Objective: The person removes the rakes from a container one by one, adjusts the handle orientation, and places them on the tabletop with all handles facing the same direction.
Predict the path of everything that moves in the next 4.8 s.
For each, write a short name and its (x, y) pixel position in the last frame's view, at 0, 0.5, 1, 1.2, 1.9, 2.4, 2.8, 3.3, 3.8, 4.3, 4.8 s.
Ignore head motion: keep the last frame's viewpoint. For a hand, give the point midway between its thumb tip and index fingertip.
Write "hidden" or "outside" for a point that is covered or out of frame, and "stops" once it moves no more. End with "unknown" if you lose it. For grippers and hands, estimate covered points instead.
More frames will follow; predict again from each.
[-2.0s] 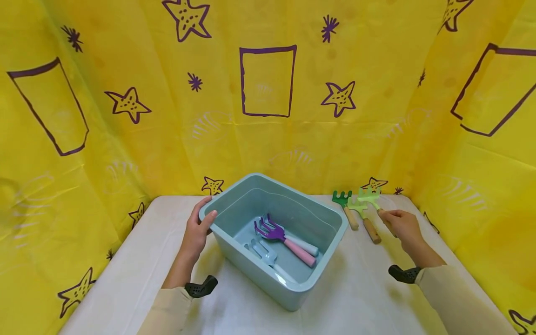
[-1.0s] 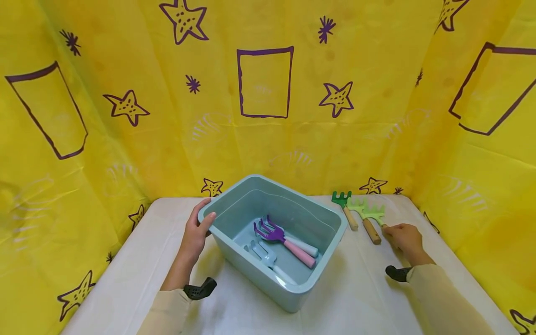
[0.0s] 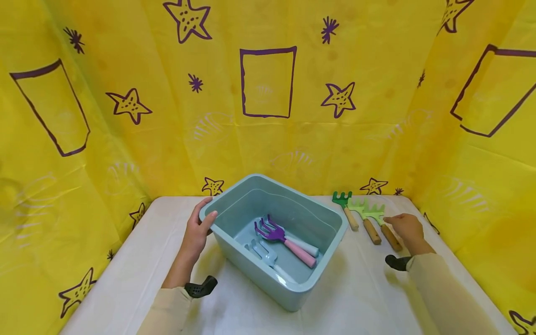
purple rake with pink handle: (286, 242) (286, 242) (286, 242) (286, 242) (286, 242) (286, 242) (286, 242) (286, 242) (284, 245) (283, 232) (272, 215)
right hand: (388, 222) (374, 176) (343, 151) (320, 151) (273, 183) (256, 209) (259, 226) (269, 236) (274, 250) (270, 236) (268, 218)

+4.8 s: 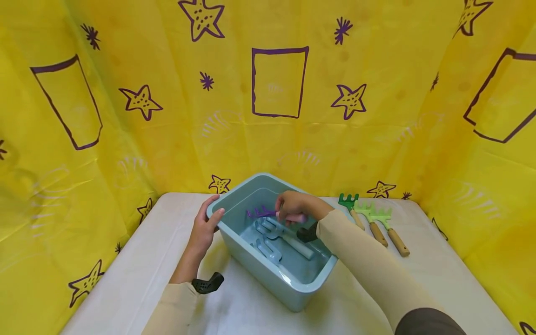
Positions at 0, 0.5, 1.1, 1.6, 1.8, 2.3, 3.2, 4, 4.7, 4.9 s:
purple rake with pink handle: (279, 215) (282, 199) (309, 184) (339, 190) (349, 194) (370, 205) (408, 225) (423, 245) (425, 250) (425, 250)
right hand: (275, 217) (280, 205) (306, 190) (335, 194) (345, 197) (367, 208) (406, 229) (424, 249) (431, 268) (434, 273)

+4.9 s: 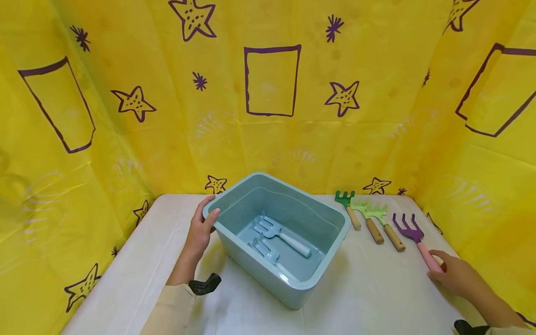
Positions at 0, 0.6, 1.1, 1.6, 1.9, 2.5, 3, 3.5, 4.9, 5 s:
purple rake with pink handle: (420, 245) (415, 237) (408, 223) (403, 218) (401, 216) stops
right hand: (429, 267) (427, 259) (418, 244) (413, 237) (412, 235) (417, 238) (420, 235) (398, 198) (277, 179) (271, 183)

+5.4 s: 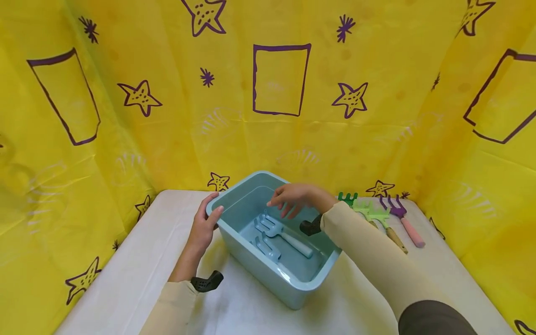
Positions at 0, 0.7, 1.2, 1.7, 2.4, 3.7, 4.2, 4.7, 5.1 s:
light blue rake: (283, 234) (283, 234) (282, 234) (282, 231) (273, 211) (344, 186) (365, 213) (372, 241) (375, 258)
right hand: (268, 206) (271, 228) (275, 242) (271, 233) (272, 217) (341, 193) (361, 218) (369, 248) (375, 266)

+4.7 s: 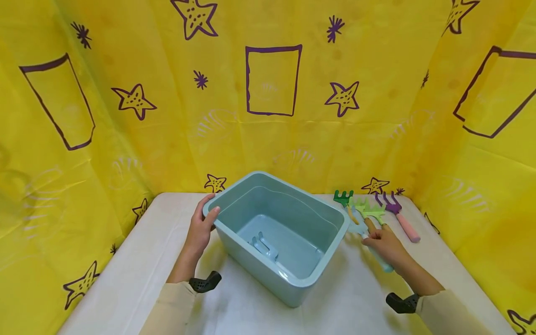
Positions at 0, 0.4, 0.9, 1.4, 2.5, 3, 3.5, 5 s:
light blue rake: (366, 237) (370, 253) (370, 261) (369, 261) (368, 261) (368, 261) (368, 261) hidden
right hand: (364, 244) (370, 261) (370, 267) (370, 269) (359, 222) (320, 200) (277, 203) (266, 261)

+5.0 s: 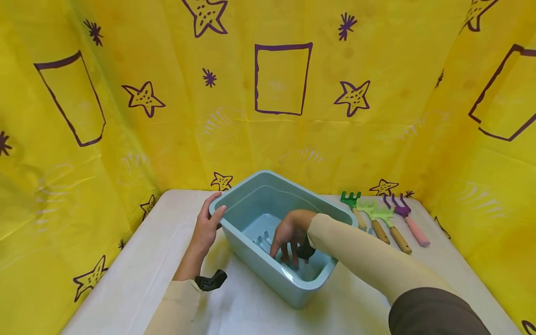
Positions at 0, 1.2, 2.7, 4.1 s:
light blue rake: (279, 260) (280, 237) (278, 201) (347, 198)
right hand: (272, 261) (270, 239) (275, 205) (345, 202)

